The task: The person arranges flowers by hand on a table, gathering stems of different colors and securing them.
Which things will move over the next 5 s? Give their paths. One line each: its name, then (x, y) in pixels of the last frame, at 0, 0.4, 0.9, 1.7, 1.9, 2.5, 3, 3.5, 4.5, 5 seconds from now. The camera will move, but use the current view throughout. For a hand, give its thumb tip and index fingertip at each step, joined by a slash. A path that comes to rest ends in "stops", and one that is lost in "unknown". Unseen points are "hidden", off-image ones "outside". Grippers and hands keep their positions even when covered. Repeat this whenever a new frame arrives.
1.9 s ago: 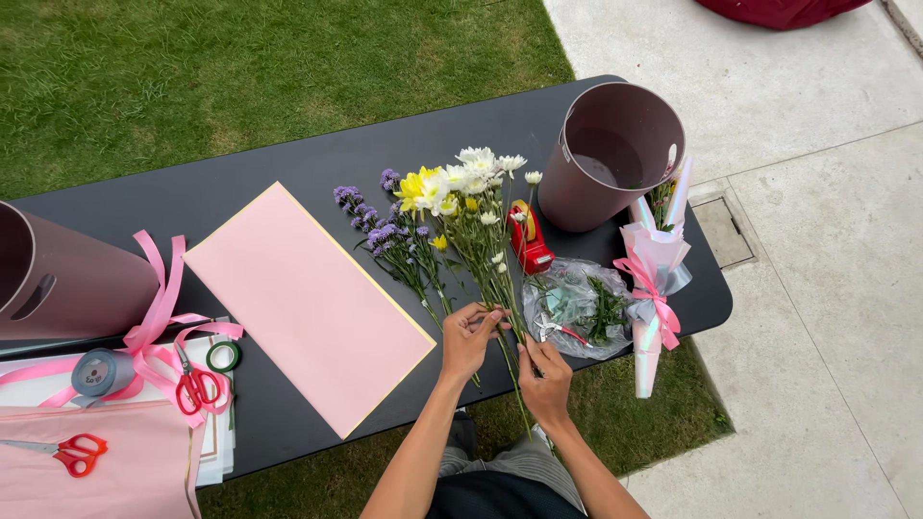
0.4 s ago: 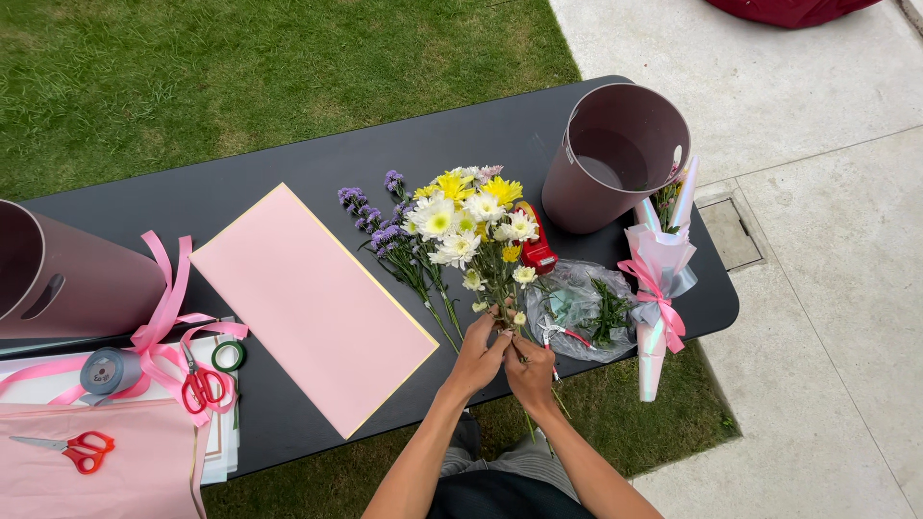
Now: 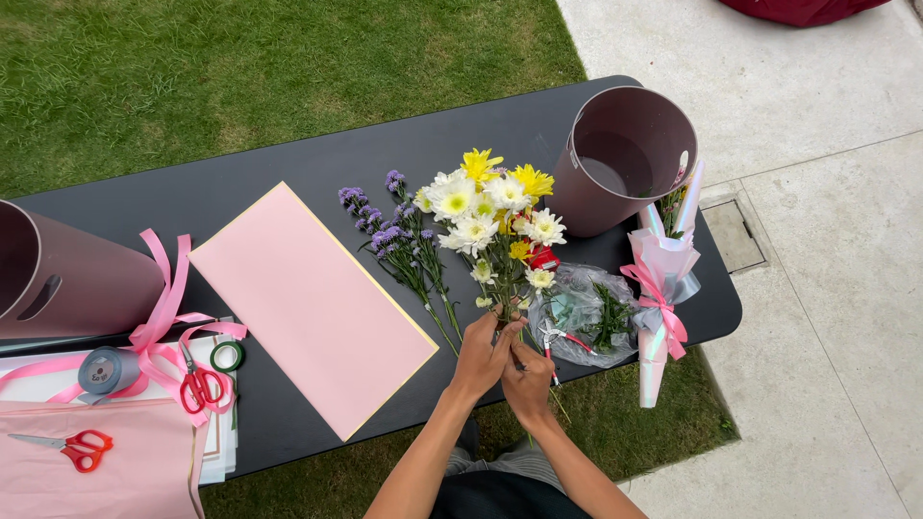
bouquet of mixed chrysanthemums: (487, 238) (460, 224) (389, 219) (428, 196) (463, 207) (476, 224) (391, 196) (389, 206) (453, 209) (448, 210)
pink chrysanthemum stem: hidden hidden (498, 222) (498, 222) (498, 222) (498, 222) (498, 222) (498, 212) (475, 232) (466, 226)
white chrysanthemum stem: hidden hidden (478, 229) (497, 216) (507, 232) hidden hidden hidden hidden hidden
left hand: (515, 321)/(518, 302) (491, 315)/(505, 313) (431, 285)/(447, 291) (462, 269)/(482, 276) (483, 284)/(503, 283) (499, 307)/(487, 287) (432, 277)/(447, 270) (415, 282)/(435, 290) (479, 286)/(472, 276) (464, 288)/(486, 296)
right hand: (504, 341)/(499, 338) (488, 336)/(486, 326) (500, 299)/(509, 284) (508, 304)/(501, 295) (505, 309)/(495, 303) (501, 317)/(492, 307) (514, 298)/(523, 284) (517, 282)/(513, 278) (493, 317)/(488, 297) (479, 310)/(467, 294)

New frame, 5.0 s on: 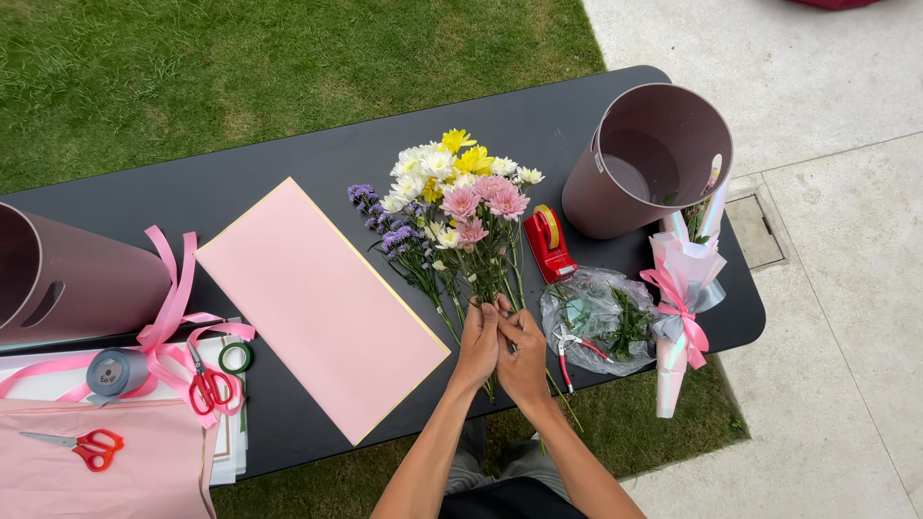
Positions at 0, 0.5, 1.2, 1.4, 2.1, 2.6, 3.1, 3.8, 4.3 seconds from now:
bouquet of mixed chrysanthemums: (469, 219) (395, 219) (429, 208) (437, 204) (521, 224) (526, 229) (489, 213) (373, 233) (387, 210)
white chrysanthemum stem: hidden (516, 240) (532, 218) (533, 210) (585, 228) hidden hidden hidden hidden
leafy white chrysanthemum stem: hidden hidden hidden hidden hidden hidden hidden (461, 247) (478, 223)
left hand: (485, 302)/(507, 309) (428, 291)/(446, 281) (452, 280)/(473, 299) (464, 282)/(487, 299) (538, 319)/(562, 312) (549, 321)/(536, 334) (528, 314)/(538, 284) (418, 294)/(432, 294) (430, 276)/(443, 277)
right hand: (500, 325)/(487, 308) (524, 303)/(533, 298) (550, 307)/(549, 303) (550, 316)/(549, 309) (541, 344)/(529, 332) (545, 351)/(531, 342) (526, 346)/(528, 314) (484, 318)/(490, 313) (517, 297)/(513, 296)

